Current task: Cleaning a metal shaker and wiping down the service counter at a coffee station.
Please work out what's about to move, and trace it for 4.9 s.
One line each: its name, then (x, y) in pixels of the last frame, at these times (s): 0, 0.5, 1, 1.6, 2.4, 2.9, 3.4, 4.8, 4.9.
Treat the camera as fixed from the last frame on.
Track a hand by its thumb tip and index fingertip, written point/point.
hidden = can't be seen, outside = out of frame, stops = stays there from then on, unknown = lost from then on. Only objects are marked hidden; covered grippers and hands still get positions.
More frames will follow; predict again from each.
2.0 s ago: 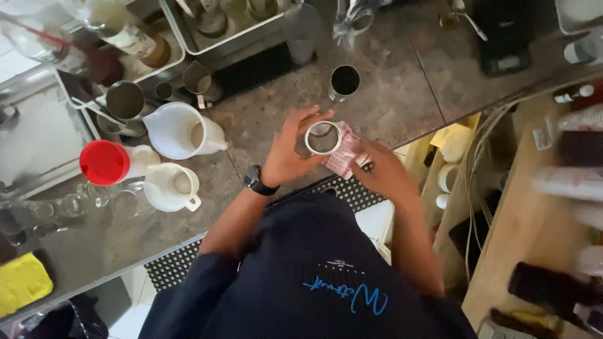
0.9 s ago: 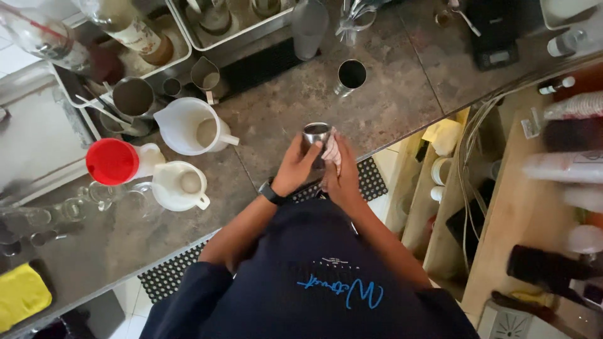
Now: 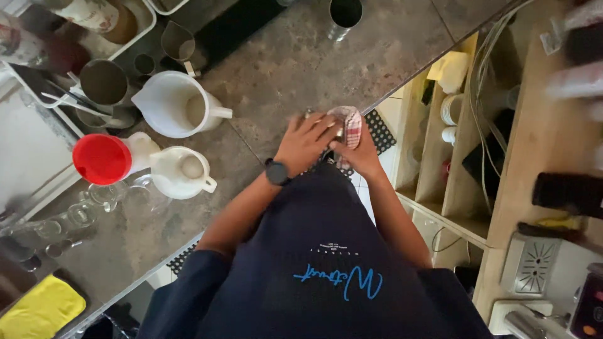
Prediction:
small metal shaker cup: (332, 130) (336, 138) (329, 134) (321, 130) (322, 131) (325, 130) (322, 132) stops
red and white checkered cloth: (350, 126) (354, 136) (349, 138) (356, 140) (342, 134) (343, 137) (345, 143) (353, 141) (360, 144)
left hand: (333, 136)/(341, 121) (330, 150)/(329, 123) (328, 134)/(336, 130) (314, 133)/(327, 116) (323, 129)/(334, 118) (322, 133)/(334, 117) (319, 139)/(335, 117) (322, 142)/(328, 111) (326, 142)/(327, 108)
right hand: (332, 145)/(349, 113) (339, 157)/(346, 135) (339, 144)/(343, 130) (344, 142)/(353, 125) (333, 144)/(340, 123) (336, 142)/(341, 128) (339, 142)/(344, 134) (347, 143)/(349, 133) (358, 141)/(357, 132)

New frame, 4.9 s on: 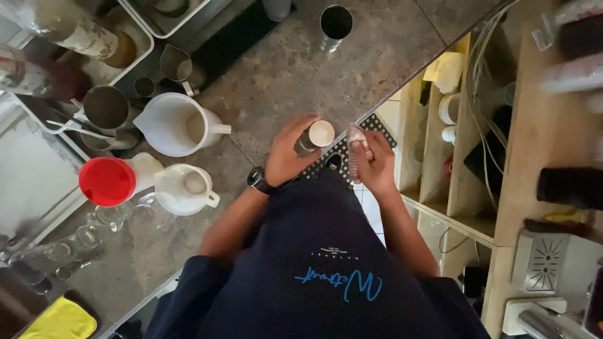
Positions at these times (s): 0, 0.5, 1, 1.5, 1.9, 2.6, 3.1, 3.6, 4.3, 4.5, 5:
small metal shaker cup: (316, 137) (314, 136) (315, 126) (310, 124) (301, 86) (307, 48) (303, 32) stops
red and white checkered cloth: (356, 146) (343, 143) (343, 153) (345, 148) (364, 131) (378, 86) (372, 58) (346, 96) (299, 112) stops
clear glass cup: (155, 213) (155, 213) (155, 213) (155, 213) (155, 213) (155, 213) (155, 213) (155, 213) (155, 213) (150, 206) (141, 227)
left hand: (322, 146)/(321, 113) (331, 150)/(317, 114) (319, 137)/(304, 119) (326, 140)/(301, 122) (314, 93)/(291, 76) (323, 64)/(292, 45) (322, 113)/(297, 93) (310, 158)/(304, 147) (164, 232)/(118, 223) (166, 222)/(114, 206) (154, 241)/(102, 233)
right hand: (354, 143)/(352, 134) (340, 145)/(338, 127) (354, 133)/(339, 137) (350, 141)/(349, 126) (365, 127)/(364, 116) (378, 89)/(378, 78) (357, 89)/(365, 58) (340, 118)/(337, 96) (223, 195)/(224, 182) (213, 185)/(220, 183) (207, 198)/(208, 196)

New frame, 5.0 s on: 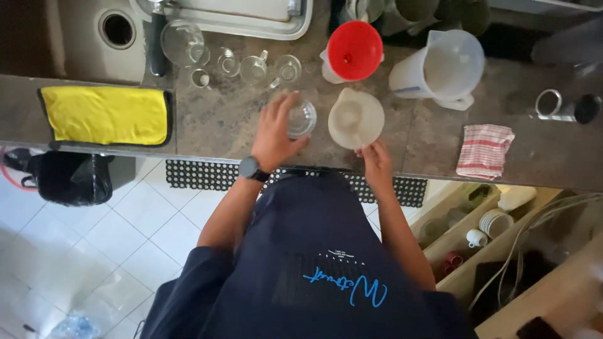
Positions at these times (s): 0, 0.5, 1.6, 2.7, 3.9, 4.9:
red and white checkered cloth: (484, 151) (484, 151) (484, 151) (484, 151) (498, 149) (497, 151)
small white measuring jug: (355, 119) (316, 117) (306, 117) (297, 117) stops
clear glass cup: (299, 116) (259, 109) (252, 105) hidden hidden (245, 109)
white jug with red funnel: (353, 53) (353, 53) (353, 53) (340, 41) (336, 36) (325, 36)
left hand: (307, 138)/(295, 94) (273, 128)/(247, 87) (272, 138)/(247, 78) (350, 64)/(343, 1) (352, 61)/outside (451, 105)/(432, 48)
right hand: (365, 145)/(360, 144) (334, 137)/(330, 142) (331, 139)/(329, 129) (456, 157)/(481, 149) (471, 145)/(495, 140) (470, 143)/(500, 135)

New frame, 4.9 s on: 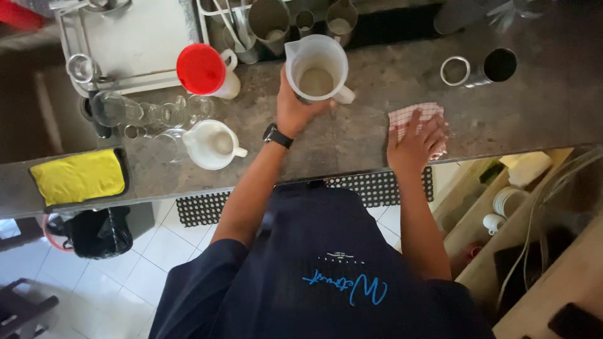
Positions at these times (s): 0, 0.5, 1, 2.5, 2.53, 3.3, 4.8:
red and white checkered cloth: (417, 128) (410, 125) (282, 91) (284, 96) (276, 98) (308, 124) (336, 88)
large translucent measuring pitcher: (317, 71) (256, 121) (182, 151) (88, 176) (90, 174) (75, 169) (75, 169)
left hand: (334, 98)/(293, 53) (282, 151)/(239, 106) (205, 172)/(160, 133) (132, 177)/(68, 180) (136, 176)/(71, 178) (106, 211)/(95, 205) (276, 186)/(268, 155)
right hand: (392, 126)/(420, 111) (389, 122)/(406, 106) (272, 111)/(274, 89) (273, 103)/(274, 83) (268, 103)/(266, 83) (300, 125)/(308, 107) (320, 90)/(331, 77)

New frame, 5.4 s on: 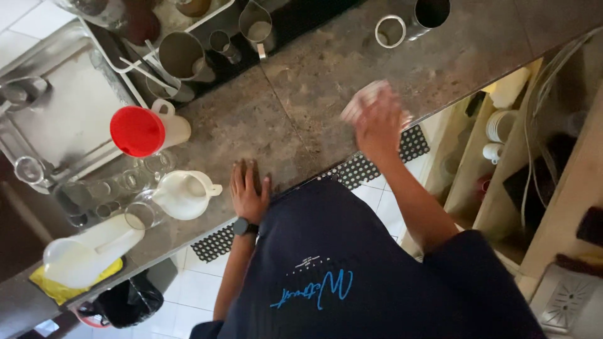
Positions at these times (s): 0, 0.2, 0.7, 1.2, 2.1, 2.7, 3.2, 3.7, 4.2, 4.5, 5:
red and white checkered cloth: (376, 106) (340, 106) (329, 98) (344, 89) (339, 102) (325, 123) (327, 130) (333, 128) (320, 140) (337, 90) (290, 119)
left hand: (269, 177)/(253, 164) (272, 171)/(253, 154) (273, 168)/(256, 152) (272, 167)/(257, 150) (276, 167)/(259, 149) (274, 165)/(257, 148) (274, 166)/(256, 149) (274, 166)/(257, 149) (277, 168)/(255, 148) (278, 168)/(255, 147) (320, 144)/(309, 120)
right hand: (354, 117)/(354, 96) (319, 119)/(324, 99) (307, 115)/(313, 92) (319, 101)/(324, 77) (321, 115)/(318, 92) (312, 138)/(304, 118) (316, 144)/(310, 127) (324, 141)/(316, 122) (310, 153)/(302, 134) (317, 108)/(317, 80) (355, 104)/(365, 85)

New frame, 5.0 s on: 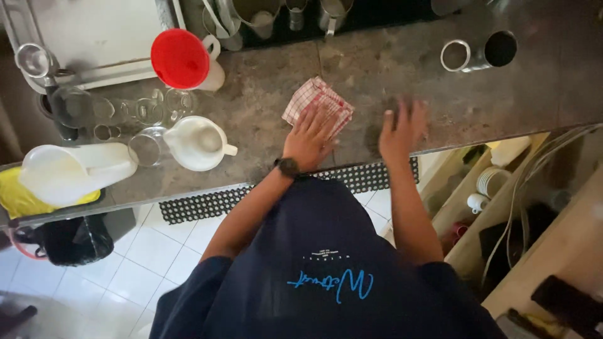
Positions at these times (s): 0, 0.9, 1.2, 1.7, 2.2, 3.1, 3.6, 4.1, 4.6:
red and white checkered cloth: (318, 106) (294, 107) (297, 106) (315, 100) (328, 102) (285, 134) (302, 145) (317, 109) (290, 90)
left hand: (338, 141)/(336, 113) (314, 107)/(309, 84) (324, 117)/(315, 90) (333, 120)/(335, 94) (340, 120)/(348, 94) (311, 147)/(304, 120) (325, 165)/(326, 138) (338, 129)/(336, 97) (318, 102)/(308, 75)
right hand: (385, 112)/(399, 98) (389, 120)/(410, 104) stops

